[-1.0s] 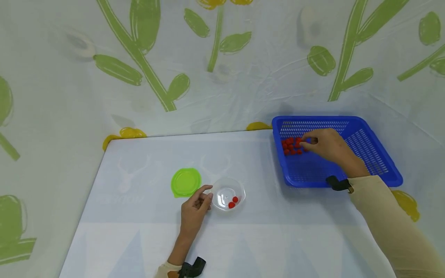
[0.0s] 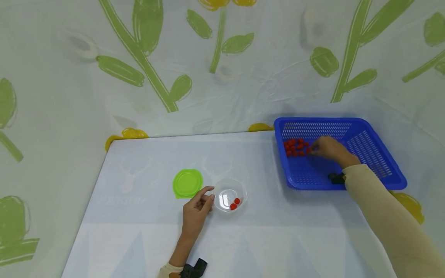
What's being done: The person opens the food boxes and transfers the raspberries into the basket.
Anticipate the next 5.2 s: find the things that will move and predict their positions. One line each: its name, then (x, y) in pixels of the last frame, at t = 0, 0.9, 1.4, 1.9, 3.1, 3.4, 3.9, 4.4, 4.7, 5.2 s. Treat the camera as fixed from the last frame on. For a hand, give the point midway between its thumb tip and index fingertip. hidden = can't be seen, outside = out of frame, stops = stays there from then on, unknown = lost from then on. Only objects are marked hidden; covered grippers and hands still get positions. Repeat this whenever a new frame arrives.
right hand: (311, 155) (300, 146) (296, 153) (287, 159) (271, 170) (266, 174) (260, 182) (249, 192) (244, 195) (239, 199)

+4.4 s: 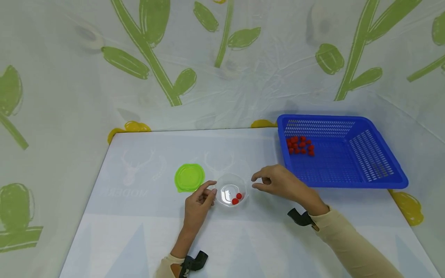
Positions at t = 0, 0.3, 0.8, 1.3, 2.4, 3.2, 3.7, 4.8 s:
red raspberry: (239, 196) (239, 196) (239, 196) hidden (240, 183) (278, 153) (292, 141) hidden
right hand: (252, 187) (246, 190) (241, 194) (237, 197) (242, 185) (280, 157) (296, 142) (319, 140)

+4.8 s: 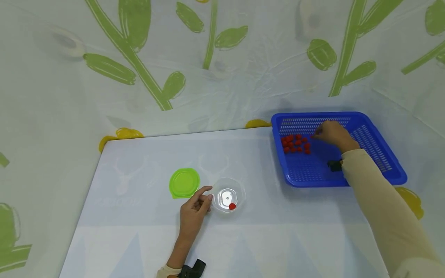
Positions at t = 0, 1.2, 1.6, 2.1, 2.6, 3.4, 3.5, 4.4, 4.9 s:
red raspberry: (232, 206) (232, 206) (232, 206) (232, 206) (232, 206) (232, 208) (232, 208) (236, 189) (283, 144)
right hand: (315, 138) (296, 140) (278, 159) (246, 188) (232, 205) (232, 206) (232, 207) (237, 192) (284, 150)

